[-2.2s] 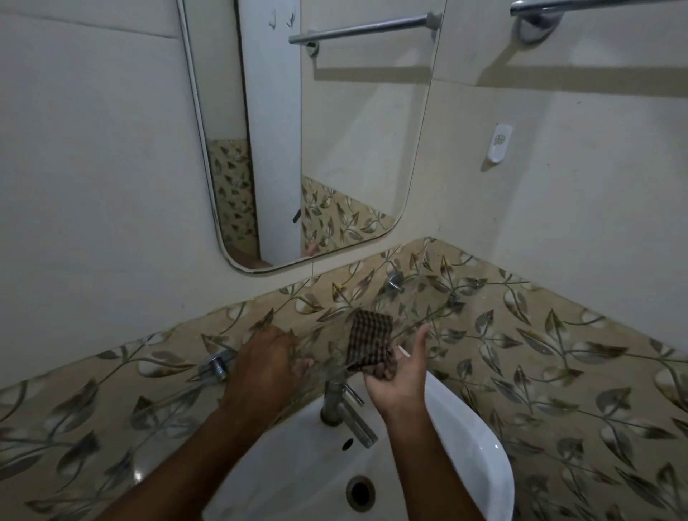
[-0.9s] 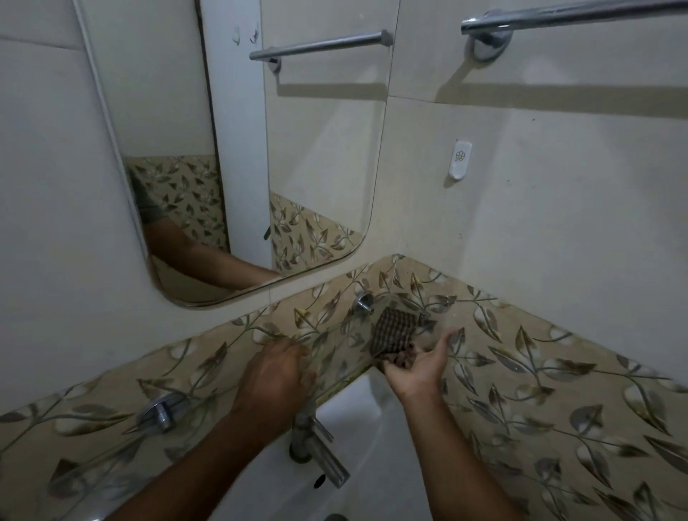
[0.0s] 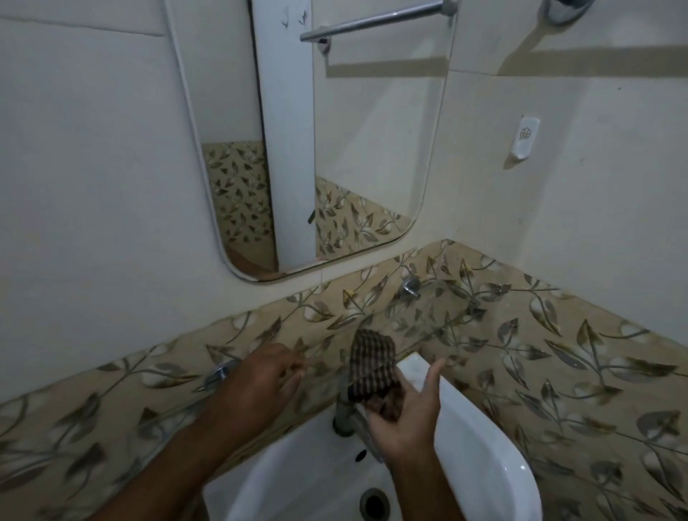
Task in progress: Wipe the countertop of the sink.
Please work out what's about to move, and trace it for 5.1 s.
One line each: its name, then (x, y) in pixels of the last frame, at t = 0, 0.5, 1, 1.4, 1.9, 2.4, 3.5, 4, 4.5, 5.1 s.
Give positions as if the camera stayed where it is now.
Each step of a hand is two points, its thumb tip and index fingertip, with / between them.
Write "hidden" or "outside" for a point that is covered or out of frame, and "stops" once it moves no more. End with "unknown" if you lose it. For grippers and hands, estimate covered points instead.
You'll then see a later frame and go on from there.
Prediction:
dark checkered cloth: (373, 368) (277, 403) (217, 449) (157, 480) (149, 495) (203, 490) (362, 379) (398, 347) (434, 326) (451, 308)
left hand: (303, 374)/(312, 367) (214, 408)/(227, 392) (145, 418)/(155, 411) (124, 429)/(141, 418) (125, 447)/(131, 435) (186, 415)/(192, 397) (302, 374)/(303, 373) (339, 361)/(337, 347) (343, 362)/(342, 351) (359, 343)/(361, 331)
right hand: (433, 357)/(371, 357) (343, 382)/(280, 390) (280, 418)/(224, 435) (245, 442)/(164, 464) (235, 451)/(152, 480) (285, 443)/(203, 463) (411, 364)/(355, 366) (449, 339)/(396, 345) (483, 316)/(437, 319) (503, 300)/(457, 304)

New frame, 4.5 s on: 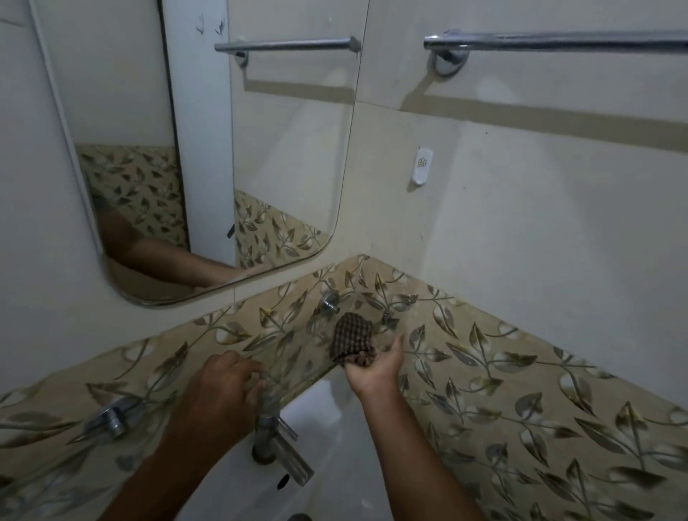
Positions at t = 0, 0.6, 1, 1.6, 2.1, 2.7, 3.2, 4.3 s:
dark checkered cloth: (353, 338) (369, 320) (320, 351) (182, 445) outside outside outside (188, 501)
left hand: (259, 384)/(259, 373) (277, 362)/(280, 350) (277, 364)/(277, 349) (110, 457)/(120, 443) outside/(3, 509) outside outside (164, 448)/(182, 450)
right hand: (395, 325)/(355, 331) (412, 309)/(374, 315) (369, 330)/(322, 338) (246, 392)/(179, 420) (160, 454)/(57, 518) (144, 482)/outside (109, 478)/outside (251, 437)/(178, 458)

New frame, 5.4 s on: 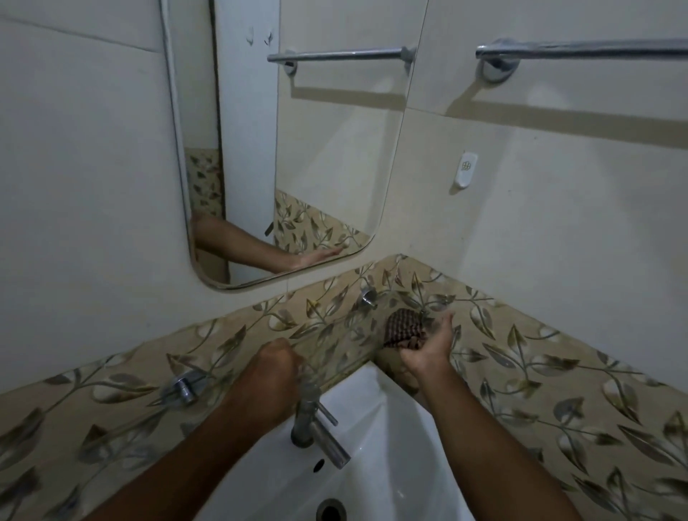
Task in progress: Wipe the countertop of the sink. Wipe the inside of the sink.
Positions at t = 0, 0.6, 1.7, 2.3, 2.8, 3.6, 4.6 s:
dark checkered cloth: (406, 329) (384, 315) (227, 458) (146, 481) (127, 512) (141, 499) outside
left hand: (300, 366)/(301, 370) (289, 351)/(292, 358) (230, 385)/(235, 396) (88, 449)/(109, 432) (68, 520)/(86, 496) outside outside
right hand: (443, 306)/(408, 312) (428, 323)/(397, 320) (301, 406)/(227, 409) (239, 444)/(152, 464) (218, 460)/(127, 493) (228, 449)/(149, 472) outside

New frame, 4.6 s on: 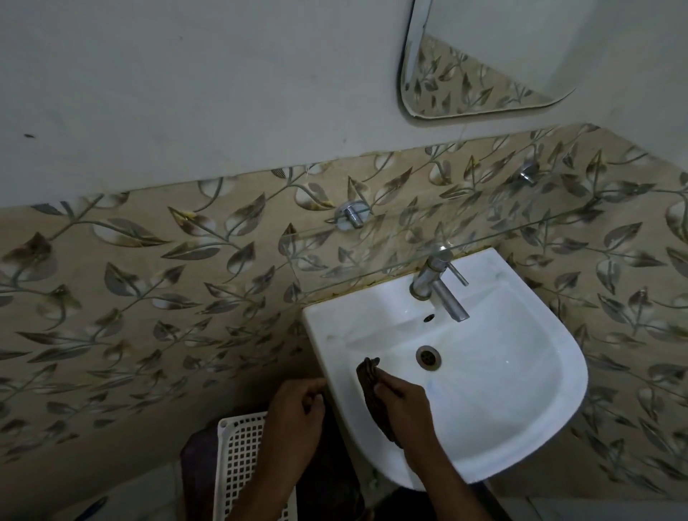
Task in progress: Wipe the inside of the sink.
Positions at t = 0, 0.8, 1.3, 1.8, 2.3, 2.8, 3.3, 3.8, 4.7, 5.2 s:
dark checkered cloth: (372, 392) (333, 363) (319, 322) (390, 291) (337, 319) (325, 317) (355, 401) (337, 366) (350, 400) (316, 321)
left hand: (319, 393)/(329, 381) (322, 394)/(323, 377) (326, 366)/(317, 340) (345, 330)/(334, 308) (333, 327)/(324, 304) (306, 341)/(311, 331) (328, 383)/(333, 367) (323, 413)/(317, 384) (329, 446)/(324, 412) (337, 378)/(332, 365)
right hand: (378, 389)/(367, 370) (334, 385)/(335, 357) (320, 346)/(322, 319) (393, 308)/(395, 290) (353, 335)/(341, 313) (324, 339)/(326, 314) (365, 436)/(360, 397) (331, 390)/(336, 362) (352, 430)/(356, 395) (329, 344)/(322, 318)

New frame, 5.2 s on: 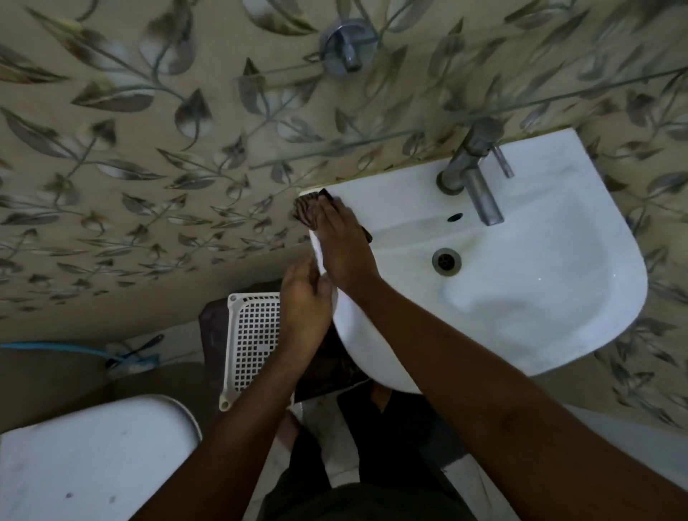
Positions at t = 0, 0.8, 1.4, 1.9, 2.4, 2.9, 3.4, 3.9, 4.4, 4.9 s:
dark checkered cloth: (313, 211) (313, 225) (383, 338) (352, 261) (391, 321) (382, 259) (368, 257) (486, 281) (390, 323) (459, 339)
left hand: (323, 276)/(322, 261) (317, 279)/(319, 266) (349, 331)/(356, 307) (341, 316)/(344, 292) (358, 313)/(362, 292) (374, 280)/(373, 261) (374, 281)/(376, 267) (411, 304)/(414, 287) (382, 317)/(387, 305) (406, 341)/(413, 327)
right hand: (327, 238)/(322, 208) (323, 258)/(317, 227) (394, 348)/(384, 322) (353, 279)/(364, 255) (401, 338)/(397, 304) (392, 291)/(396, 255) (364, 291)/(376, 260) (505, 309)/(499, 294) (398, 340)/(394, 315) (461, 362)/(464, 338)

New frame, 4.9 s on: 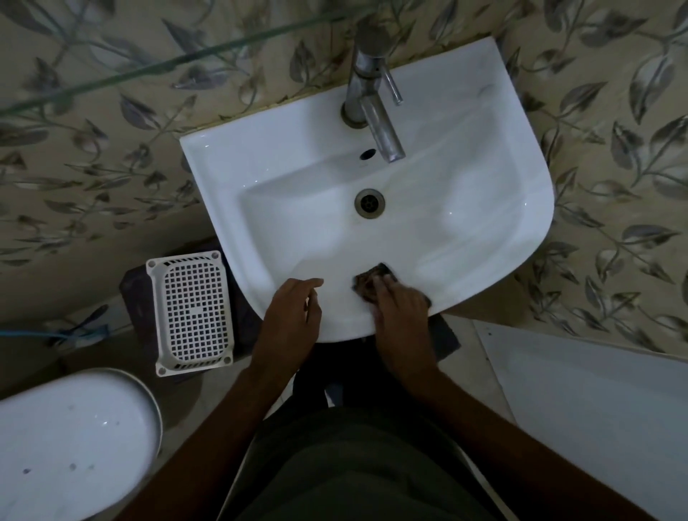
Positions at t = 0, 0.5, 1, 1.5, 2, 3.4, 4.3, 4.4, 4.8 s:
dark checkered cloth: (373, 284) (311, 287) (448, 257) (466, 243) (494, 117) (488, 96) (493, 114) (486, 92) (412, 85)
left hand: (313, 294)/(321, 279) (284, 287)/(291, 278) (401, 299)/(406, 289) (438, 263)/(443, 246) (451, 225)/(454, 194) (410, 206)/(411, 183) (405, 196)/(406, 172) (402, 197)/(403, 174) (399, 199)/(399, 176)
right hand: (374, 306)/(380, 282) (301, 320)/(307, 291) (464, 267)/(462, 248) (476, 264)/(478, 233) (512, 139)/(523, 108) (504, 134)/(502, 125) (509, 147)/(508, 124) (501, 122)/(503, 98) (411, 105)/(422, 80)

